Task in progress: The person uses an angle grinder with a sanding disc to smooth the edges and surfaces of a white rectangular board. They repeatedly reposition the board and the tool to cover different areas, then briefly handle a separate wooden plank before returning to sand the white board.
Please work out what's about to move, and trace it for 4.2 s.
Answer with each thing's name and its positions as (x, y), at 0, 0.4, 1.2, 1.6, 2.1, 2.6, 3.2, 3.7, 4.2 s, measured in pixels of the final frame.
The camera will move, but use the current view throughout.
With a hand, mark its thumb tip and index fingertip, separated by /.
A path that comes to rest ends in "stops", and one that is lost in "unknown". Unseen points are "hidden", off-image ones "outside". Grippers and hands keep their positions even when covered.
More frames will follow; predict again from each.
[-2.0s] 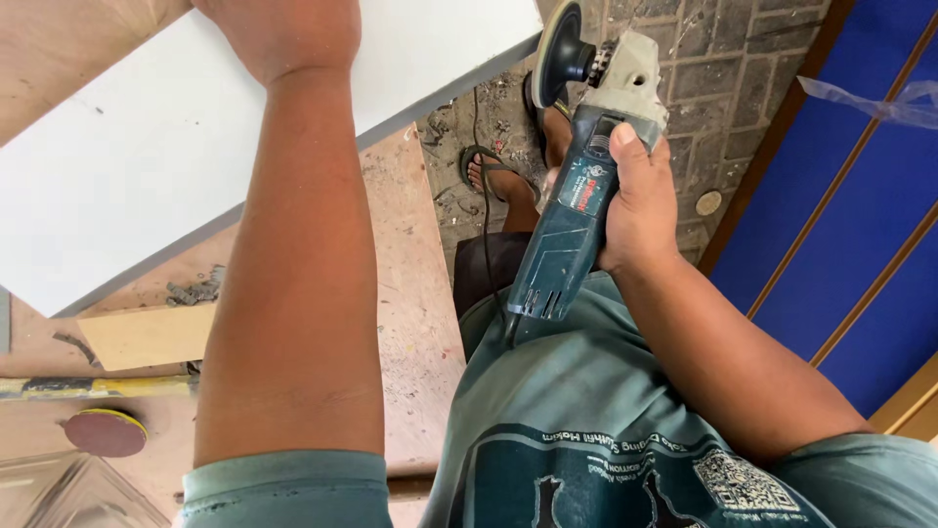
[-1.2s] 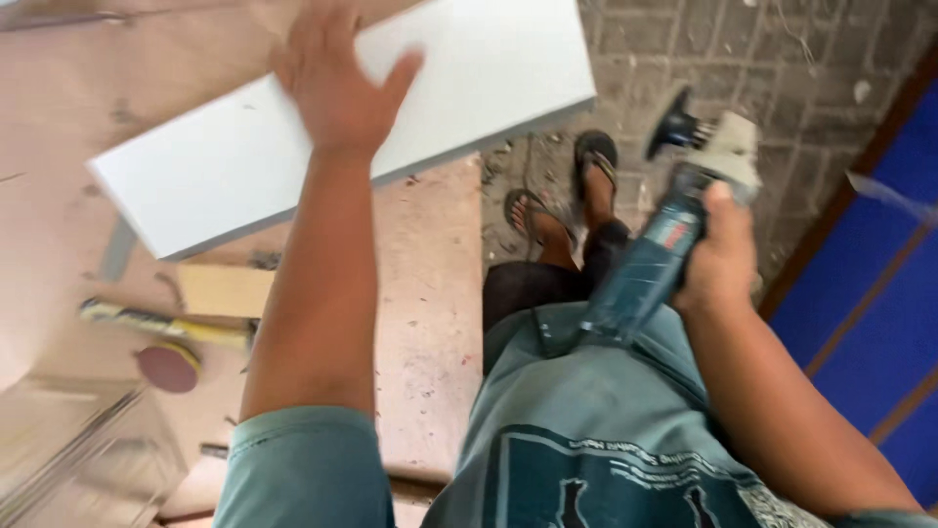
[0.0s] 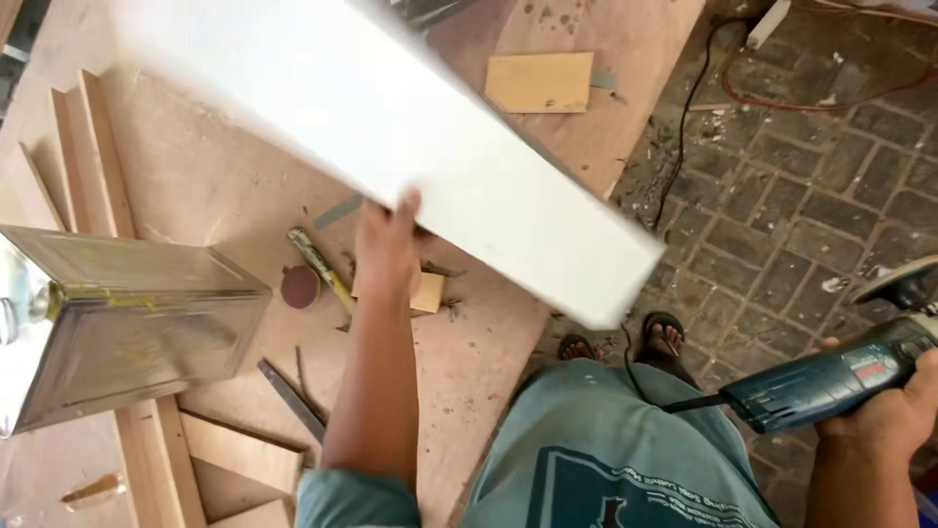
blue angle grinder with sanding disc: (857, 367) outside (917, 215) (923, 226) (872, 212) (849, 225) (779, 312) (607, 429) (572, 439)
white rectangular board: (410, 139) (497, 284) (519, 305) (507, 343) (509, 334) (557, 240) (534, 279) (519, 324) (511, 345)
left hand: (406, 184)/(398, 183) (476, 330)/(474, 320) (497, 364)/(504, 365) (481, 393)/(488, 402) (487, 390)/(494, 402) (558, 308)/(563, 311) (444, 377)/(437, 368) (457, 372)/(448, 356) (456, 371)/(447, 355)
right hand: (930, 353)/(877, 331) outside outside/(907, 183) outside/(902, 182) (885, 166)/(847, 174) (863, 190)/(834, 190) (783, 293)/(765, 278) (607, 468)/(628, 395) (583, 479)/(589, 407)

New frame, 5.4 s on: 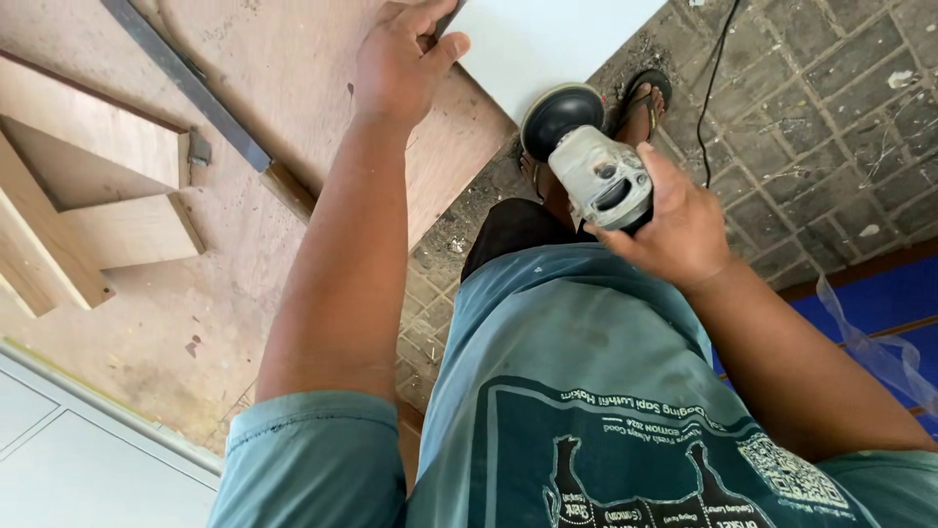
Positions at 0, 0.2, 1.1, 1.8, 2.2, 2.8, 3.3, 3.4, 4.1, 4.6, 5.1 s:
blue angle grinder with sanding disc: (601, 179) (619, 163) (636, 157) (720, 88) outside (768, 49) (775, 31) outside outside outside outside
white rectangular board: (550, 37) (545, 36) (569, 23) outside outside outside outside outside outside outside outside
left hand: (461, 40)/(452, 2) (462, 40)/(452, 3) outside outside outside outside outside outside outside outside outside
right hand: (596, 231)/(651, 146) (604, 214)/(667, 132) (627, 208)/(670, 145) (684, 145)/(786, 59) (780, 57)/outside (747, 100)/(846, 4) (752, 105)/outside (792, 64)/outside outside outside outside

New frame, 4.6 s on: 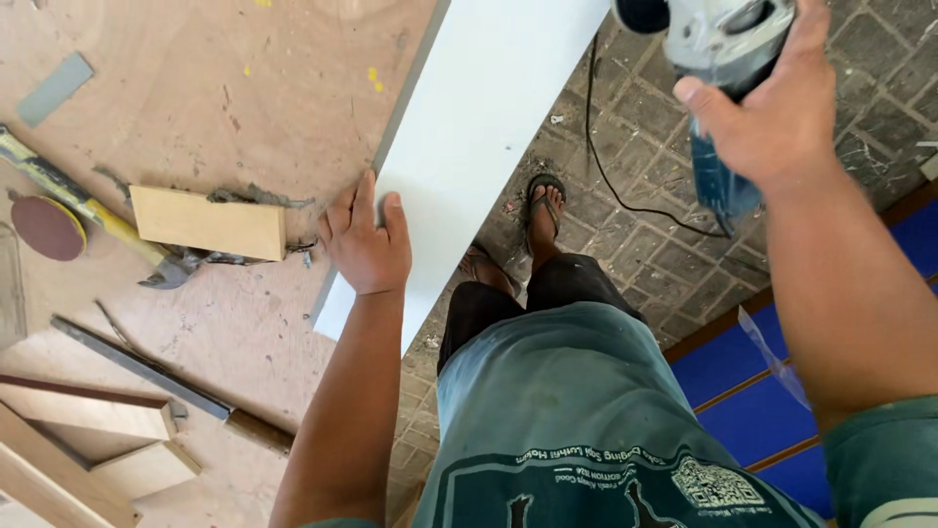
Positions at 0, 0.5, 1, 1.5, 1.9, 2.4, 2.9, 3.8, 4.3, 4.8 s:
blue angle grinder with sanding disc: (721, 66) (767, 98) (616, 168) (710, 50) (761, 98) (620, 221) (492, 380) (542, 282) (682, 89) (788, 23)
white rectangular board: (476, 125) (472, 116) (469, 112) (464, 107) (469, 109) (451, 167) (443, 247) (434, 221) (483, 121) (479, 117)
left hand: (390, 194)/(368, 175) (386, 195)/(364, 178) (390, 194)/(365, 177) (384, 196)/(363, 177) (384, 192)/(364, 174) (388, 189)/(366, 172) (405, 219)/(374, 193) (402, 204)/(374, 171) (395, 220)/(368, 187) (402, 224)/(368, 188)
right hand: (689, 87)/outside (732, 17)/outside (620, 217)/(660, 124) (682, 111)/(766, 4) (733, 28)/(746, 35) (611, 270)/(669, 190) (510, 411)/(511, 355) (539, 328)/(576, 260) (653, 141)/(735, 54) (776, 17)/outside

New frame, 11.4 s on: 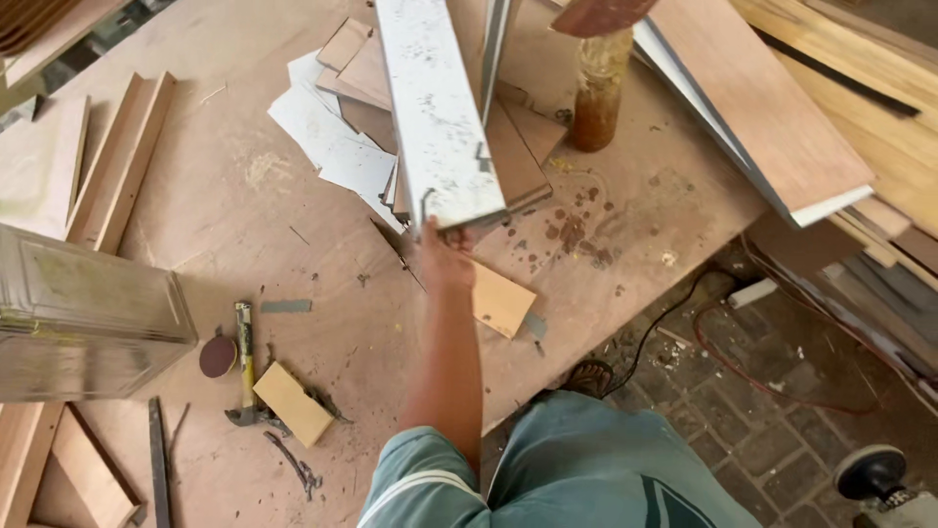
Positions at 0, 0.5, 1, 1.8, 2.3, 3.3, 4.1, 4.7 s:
white board with grey specks: (437, 103) (386, 265) (399, 475) (402, 470) (409, 466) (349, 515) outside outside
left hand: (429, 216)/(437, 223) (284, 399)/(305, 368) outside/(260, 517) outside/(250, 526) outside outside/(286, 498) outside/(286, 496) outside/(286, 496)

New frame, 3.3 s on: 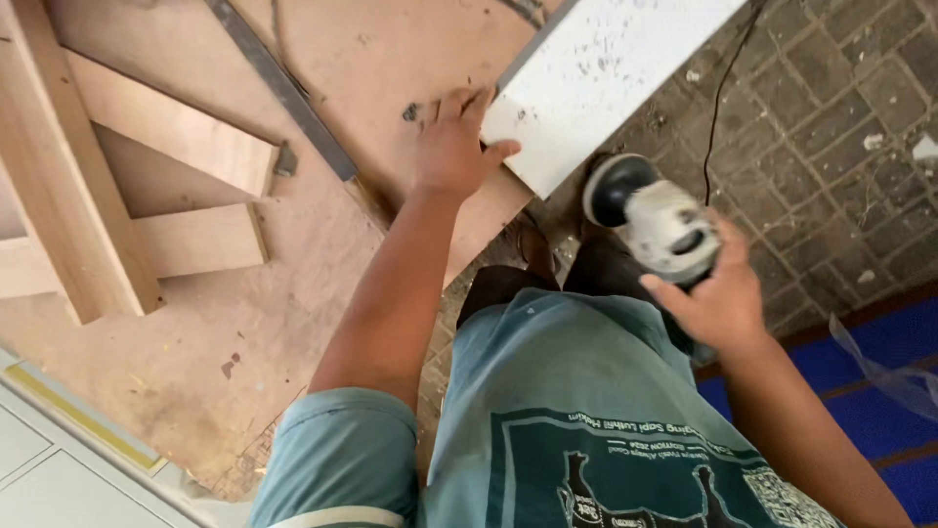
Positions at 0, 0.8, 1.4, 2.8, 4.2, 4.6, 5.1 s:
blue angle grinder with sanding disc: (667, 235) (617, 228) (593, 244) (603, 239) (835, 30) (748, 104) outside
white board with grey specks: (608, 66) (560, 116) (556, 116) (592, 98) outside outside outside
left hand: (516, 142)/(486, 87) (507, 131)/(483, 86) (507, 133)/(483, 86) (544, 51)/(539, 28) (578, 27)/outside outside outside
right hand: (657, 275)/(719, 216) (611, 271)/(658, 202) (600, 287)/(635, 216) (619, 280)/(645, 216) (814, 85)/(896, 9) (751, 162)/(801, 70) (904, 1)/outside

